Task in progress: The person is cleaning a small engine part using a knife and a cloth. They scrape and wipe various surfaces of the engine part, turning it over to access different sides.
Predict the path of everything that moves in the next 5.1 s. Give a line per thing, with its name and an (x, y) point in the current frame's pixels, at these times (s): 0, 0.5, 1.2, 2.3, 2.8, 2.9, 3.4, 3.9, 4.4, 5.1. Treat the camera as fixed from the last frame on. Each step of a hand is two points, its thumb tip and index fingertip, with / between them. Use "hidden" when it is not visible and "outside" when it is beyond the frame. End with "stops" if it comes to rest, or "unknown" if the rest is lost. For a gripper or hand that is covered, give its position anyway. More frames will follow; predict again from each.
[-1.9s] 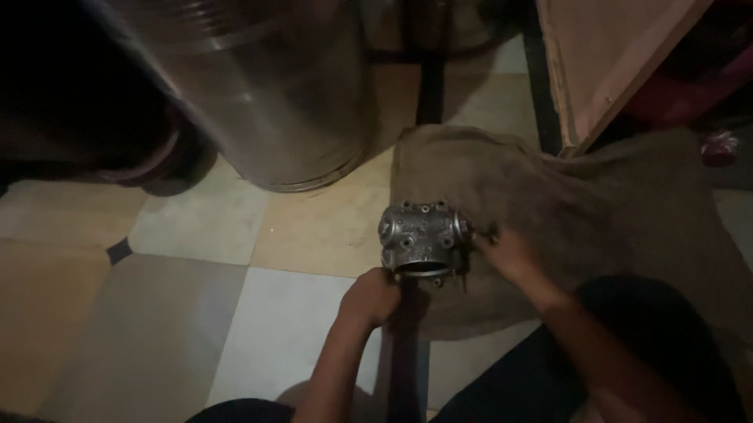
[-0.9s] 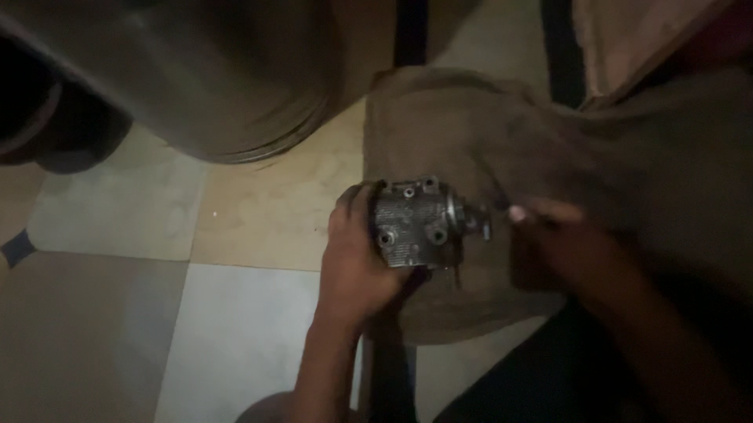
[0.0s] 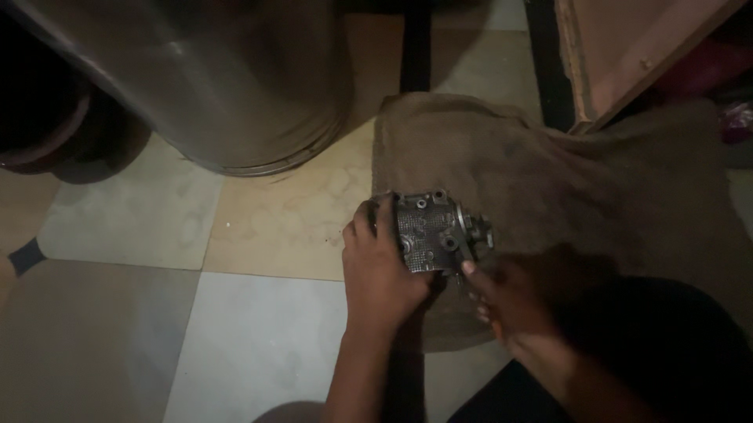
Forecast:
finned metal engine cylinder head: (426, 233) (427, 230) (429, 233) (437, 237) (433, 238) (432, 240) (450, 242) (465, 271) stops
orange-handled knife: (469, 261) (473, 252) (471, 242) (537, 211) (494, 213) (492, 212) (496, 216) (502, 192) (513, 224) (518, 237)
left hand: (434, 267)/(385, 194) (434, 265)/(387, 194) (437, 263)/(390, 198) (436, 270)/(390, 204) (438, 267)/(390, 204) (436, 268)/(388, 205) (463, 265)/(404, 191) (525, 154)/(505, 181) (512, 173)/(488, 172) (544, 185)/(489, 199)
right hand: (467, 267)/(472, 280) (474, 260)/(473, 272) (470, 248)/(476, 266) (523, 210)/(538, 207) (493, 215)/(500, 227) (496, 214)/(493, 234) (514, 217)/(519, 226) (481, 219)/(480, 219) (472, 191)/(474, 188) (494, 179)/(467, 173)

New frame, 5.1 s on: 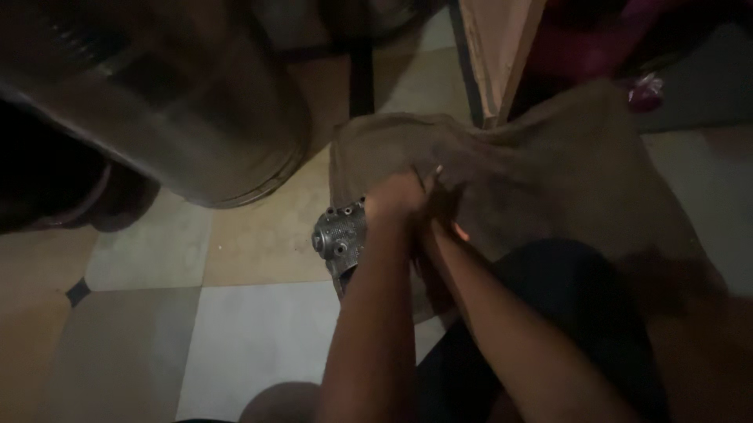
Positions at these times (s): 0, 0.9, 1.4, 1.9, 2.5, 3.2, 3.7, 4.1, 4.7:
orange-handled knife: (445, 215) (443, 213) (436, 200) (444, 200) (451, 165) (461, 163) (485, 153) (444, 183) (451, 155)
left hand: (439, 167)/(410, 186) (442, 175)/(407, 174) (388, 158)/(374, 136) (287, 272)/(276, 266) (345, 269)/(316, 236) (347, 273)/(330, 280) (348, 273)/(336, 283) (333, 238)/(306, 242) (274, 245)/(322, 219)
right hand: (437, 170)/(417, 169) (422, 166)/(415, 165) (424, 182)/(432, 177) (457, 150)/(473, 138) (461, 183)/(463, 178) (455, 171)/(469, 164) (469, 168)/(474, 151) (438, 195)/(438, 198) (439, 176)/(433, 174)

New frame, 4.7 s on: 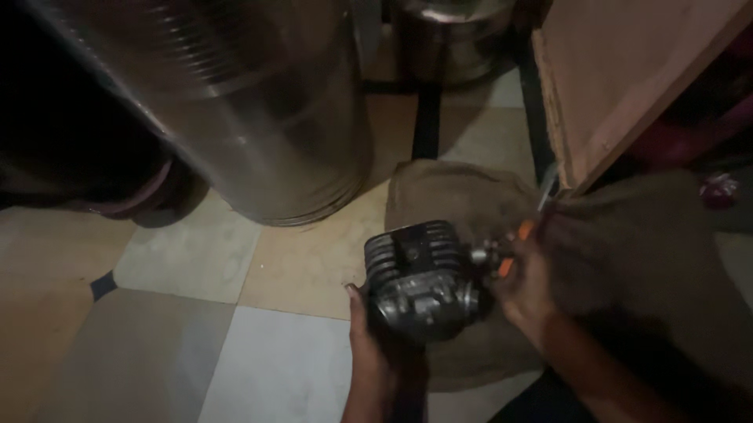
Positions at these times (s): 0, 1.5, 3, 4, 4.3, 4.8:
finned metal engine cylinder head: (420, 282) (443, 303) (364, 290) (447, 294) (478, 290) (507, 290)
orange-handled knife: (532, 221) (523, 214) (455, 275) (508, 301) (518, 299) (514, 295)
left hand: (349, 287)/(397, 266) (378, 272)/(389, 306) (336, 272)/(340, 286) (468, 310)/(437, 273) (465, 285)/(432, 269) (460, 274)/(434, 254)
right hand: (513, 239)/(505, 235) (526, 214)/(516, 215) (474, 292)/(456, 262) (527, 343)/(536, 334) (533, 339)/(513, 290) (520, 323)/(527, 328)

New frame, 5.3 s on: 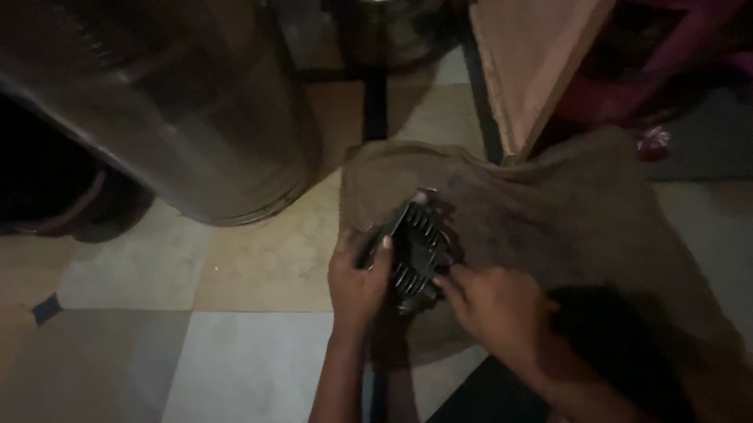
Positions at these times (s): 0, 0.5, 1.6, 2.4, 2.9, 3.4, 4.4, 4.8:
orange-handled knife: (453, 278) (516, 270) (503, 243) (501, 236) (499, 235) (494, 238) (512, 238) (506, 260)
left hand: (387, 236)/(376, 224) (407, 256)/(385, 240) (409, 253)/(391, 238) (408, 253)/(390, 238) (406, 253)/(388, 237) (409, 255)/(390, 239) (406, 255)/(387, 239) (402, 253)/(383, 238)
right hand: (443, 277)/(461, 285) (479, 279)/(494, 289) (468, 279)/(466, 261) (457, 280)/(465, 261) (454, 277)/(454, 253) (452, 283)/(451, 258) (478, 270)/(493, 272) (466, 282)/(480, 280)

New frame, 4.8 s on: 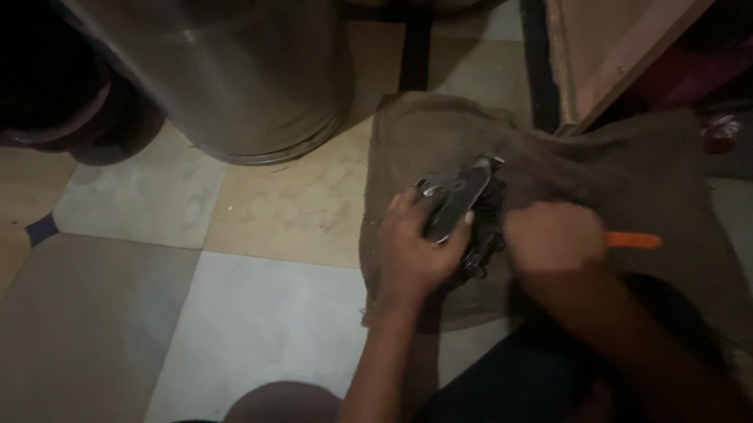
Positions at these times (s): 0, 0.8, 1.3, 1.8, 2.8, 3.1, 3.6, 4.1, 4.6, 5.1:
orange-handled knife: (571, 239) (591, 208) (575, 208) (585, 212) (585, 219) (612, 212) (613, 228) (584, 216) (592, 213) (596, 227)
right hand: (519, 257)/(535, 257) (531, 232)/(544, 230) (526, 237)/(534, 235) (538, 249)/(544, 246) (538, 247)/(541, 238) (552, 239)/(539, 212) (553, 243)/(549, 227) (549, 254)/(553, 240) (544, 233)/(542, 223) (546, 247)/(555, 247)

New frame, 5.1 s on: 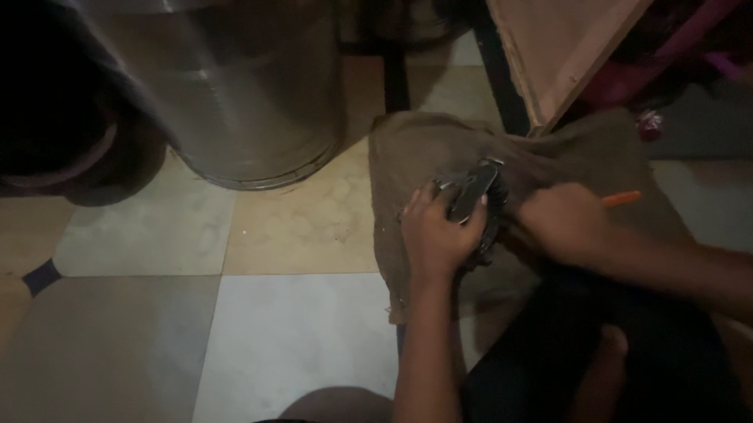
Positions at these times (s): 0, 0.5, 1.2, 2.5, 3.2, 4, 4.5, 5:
orange-handled knife: (573, 206) (573, 196) (568, 203) (566, 224) (565, 230) (585, 190) (582, 236) (582, 239)
left hand: (480, 198)/(454, 185) (477, 200)/(450, 189) (482, 199)/(455, 187) (485, 200)/(456, 186) (487, 201)/(463, 186) (462, 194)/(447, 187) (462, 198)/(455, 190) (463, 202)/(455, 195)
right hand: (536, 229)/(544, 228) (529, 230)/(543, 223) (524, 231)/(536, 230) (520, 231)/(531, 234) (518, 236)/(520, 232) (566, 185)/(564, 187) (561, 248)/(555, 242) (542, 257)/(537, 239)

